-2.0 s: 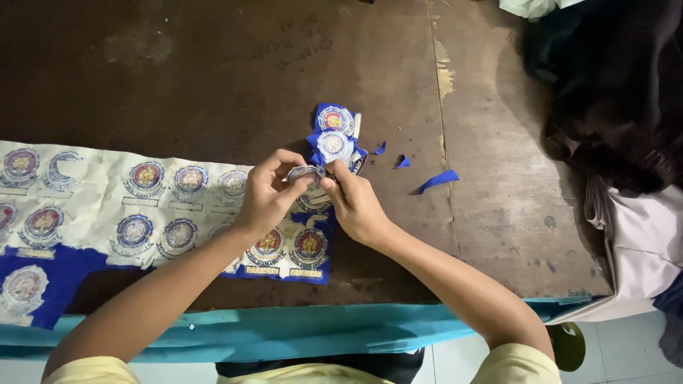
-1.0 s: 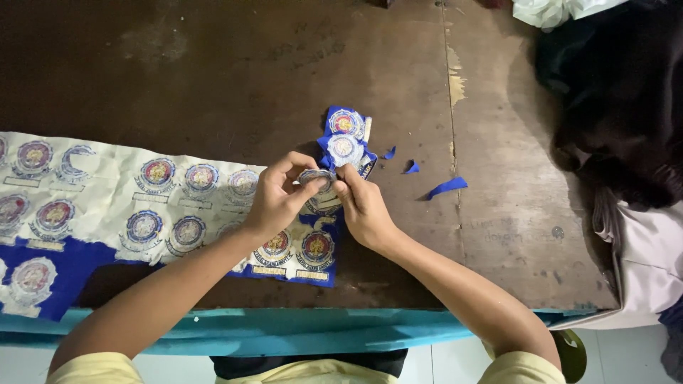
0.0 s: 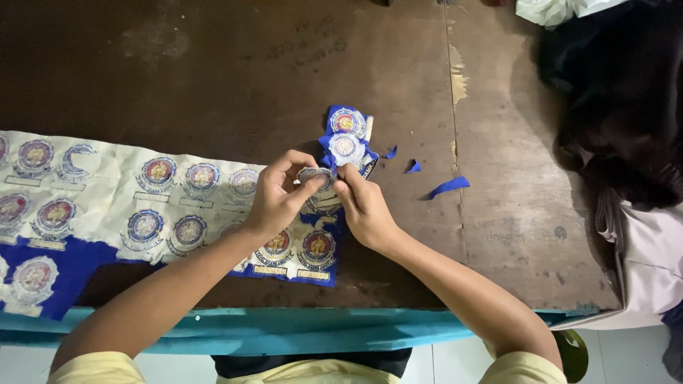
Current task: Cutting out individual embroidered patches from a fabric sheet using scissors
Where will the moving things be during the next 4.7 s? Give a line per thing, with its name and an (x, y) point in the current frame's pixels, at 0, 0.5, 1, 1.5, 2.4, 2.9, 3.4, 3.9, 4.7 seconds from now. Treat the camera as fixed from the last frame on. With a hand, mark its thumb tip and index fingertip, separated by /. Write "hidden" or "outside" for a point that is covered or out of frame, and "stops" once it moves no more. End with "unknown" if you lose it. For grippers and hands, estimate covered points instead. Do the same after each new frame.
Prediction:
blue DAMKAR embroidered patch: (315, 177) (316, 178) (306, 174) (312, 187) (312, 193) (313, 195) (317, 189) (306, 168) (323, 153)
left hand: (322, 178)/(316, 169) (321, 176)/(315, 167) (321, 175)/(315, 171) (326, 186)/(322, 177) (324, 192)/(318, 194) (326, 194)/(318, 197) (328, 185)/(326, 186) (315, 165)/(311, 175) (316, 161)/(310, 172)
right hand: (338, 181)/(337, 192) (359, 168)/(343, 181) (341, 179)/(335, 191) (343, 180)/(333, 190) (339, 183)/(330, 191) (341, 186)/(333, 199) (358, 170)/(341, 182) (354, 164)/(344, 173) (341, 167)/(331, 183)

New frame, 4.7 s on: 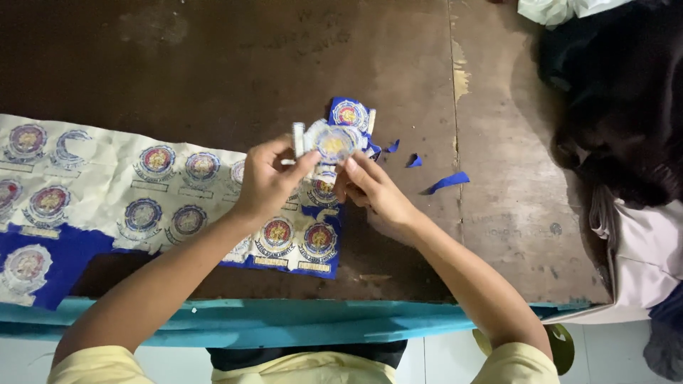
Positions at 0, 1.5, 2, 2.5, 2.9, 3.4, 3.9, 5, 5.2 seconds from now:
blue DAMKAR embroidered patch: (329, 143) (332, 171) (333, 175) (336, 177) (334, 175) (334, 175) (335, 173) (335, 143) (338, 146)
left hand: (323, 150)/(315, 162) (322, 177)/(316, 178) (322, 179)/(320, 178) (327, 180)/(321, 182) (325, 178)/(314, 184) (322, 177)/(314, 183) (328, 177)/(317, 185) (326, 153)/(312, 173) (329, 158)/(314, 176)
right hand: (347, 158)/(334, 173) (334, 181)/(335, 211) (332, 186)/(338, 214) (332, 188)/(339, 212) (333, 188)/(336, 213) (334, 186)/(338, 214) (334, 186)/(341, 212) (342, 170)/(334, 186) (340, 171)/(335, 189)

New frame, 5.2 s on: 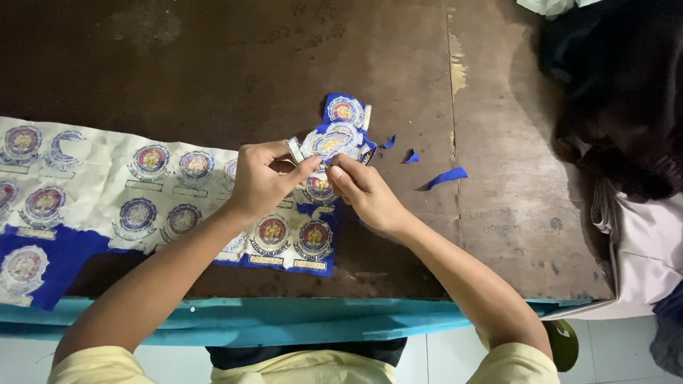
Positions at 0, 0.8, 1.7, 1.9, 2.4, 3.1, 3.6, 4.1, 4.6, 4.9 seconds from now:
blue DAMKAR embroidered patch: (329, 143) (326, 142) (324, 142) (318, 138) (327, 150) (314, 144) (319, 168) (325, 163) (311, 158) (313, 159)
small dark thread snips: hidden hidden hidden hidden (364, 164) (341, 161) (356, 176) (375, 166) (338, 163) (340, 160)
left hand: (319, 155)/(305, 174) (312, 156)/(304, 169) (312, 154)/(308, 164) (310, 151)/(305, 163) (323, 164)/(319, 177) (321, 165)/(315, 163) (317, 163)/(318, 158) (302, 173)/(327, 161) (317, 164)/(316, 163) (320, 166)/(317, 164)
right hand: (333, 168)/(328, 187) (333, 170)/(331, 189) (335, 168)/(331, 189) (349, 155)/(340, 177) (326, 169)/(340, 186) (344, 161)/(331, 153) (357, 149)/(341, 167) (329, 165)/(334, 158) (334, 169)/(331, 176) (339, 166)/(334, 177)

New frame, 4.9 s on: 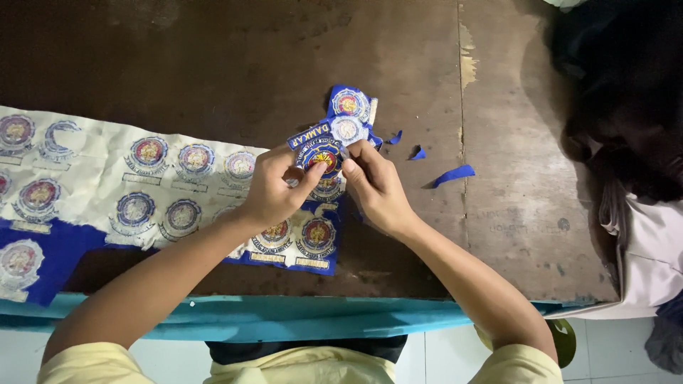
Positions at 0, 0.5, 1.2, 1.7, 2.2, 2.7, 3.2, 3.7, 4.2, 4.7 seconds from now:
blue DAMKAR embroidered patch: (319, 155) (321, 156) (314, 150) (317, 153) (318, 153) (317, 152) (320, 154) (320, 156) (311, 163) (303, 164)
small dark thread snips: (347, 157) (349, 157) (347, 156) (345, 159) (347, 159) (344, 157) (348, 159) (341, 163) (335, 166) (332, 171)
left hand: (326, 163)/(323, 161) (327, 164)/(324, 160) (322, 160)/(317, 157) (322, 163)/(321, 159) (323, 159)/(322, 159) (320, 162)/(320, 161) (325, 166)/(321, 172) (325, 165)/(322, 165) (321, 156)/(316, 165) (321, 156)/(309, 170)
right hand: (346, 163)/(340, 174) (348, 161)/(344, 177) (346, 163)/(344, 174) (344, 164)/(345, 175) (346, 163)/(344, 178) (347, 163)/(343, 177) (351, 163)/(342, 177) (349, 165)/(343, 177) (343, 169)/(334, 183) (338, 168)/(334, 188)

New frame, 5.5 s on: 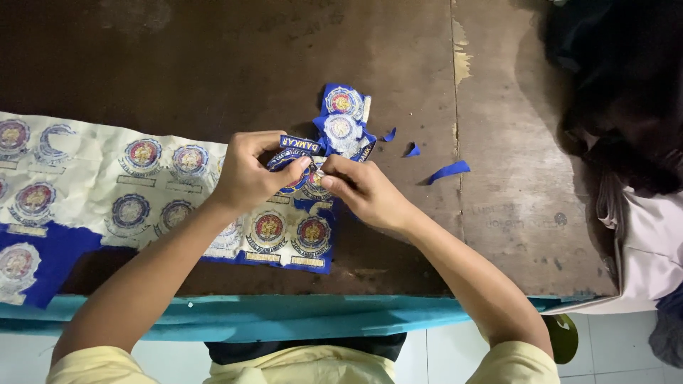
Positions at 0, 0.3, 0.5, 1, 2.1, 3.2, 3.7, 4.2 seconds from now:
left hand: (307, 160)/(300, 170) (302, 148)/(299, 154) (301, 149)/(296, 154) (308, 149)/(305, 155) (303, 142)/(292, 140) (305, 146)/(296, 141) (312, 153)/(302, 149) (310, 155)/(299, 153)
right hand: (323, 178)/(323, 188) (321, 184)/(324, 179) (331, 170)/(327, 181) (327, 169)/(325, 191) (326, 171)/(332, 166) (340, 160)/(335, 170) (335, 165)/(330, 177) (334, 168)/(326, 180)

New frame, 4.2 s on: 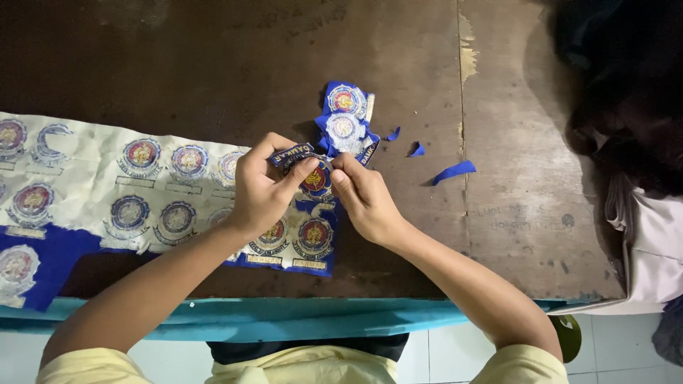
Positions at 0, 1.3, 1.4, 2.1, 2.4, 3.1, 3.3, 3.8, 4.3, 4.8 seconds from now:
blue DAMKAR embroidered patch: (304, 163) (306, 164) (306, 163) (306, 168) (306, 164) (306, 163) (304, 163) (293, 170) stops
small dark thread snips: hidden hidden hidden (332, 175) (333, 172) (333, 168) (333, 167) (320, 170) stops
left hand: (312, 157)/(301, 155) (316, 160)/(303, 157) (315, 161)/(303, 157) (312, 160)/(302, 157) (315, 162)/(306, 159) (321, 158)/(318, 153) (322, 157)/(322, 157) (311, 159)/(308, 162) (313, 171)/(304, 173) (310, 170)/(302, 174)
right hand: (337, 171)/(329, 182) (338, 171)/(327, 188) (339, 172)/(326, 188) (338, 177)/(326, 193) (339, 174)/(328, 192) (340, 170)/(329, 190) (341, 168)/(333, 191) (330, 167)/(327, 197) stops

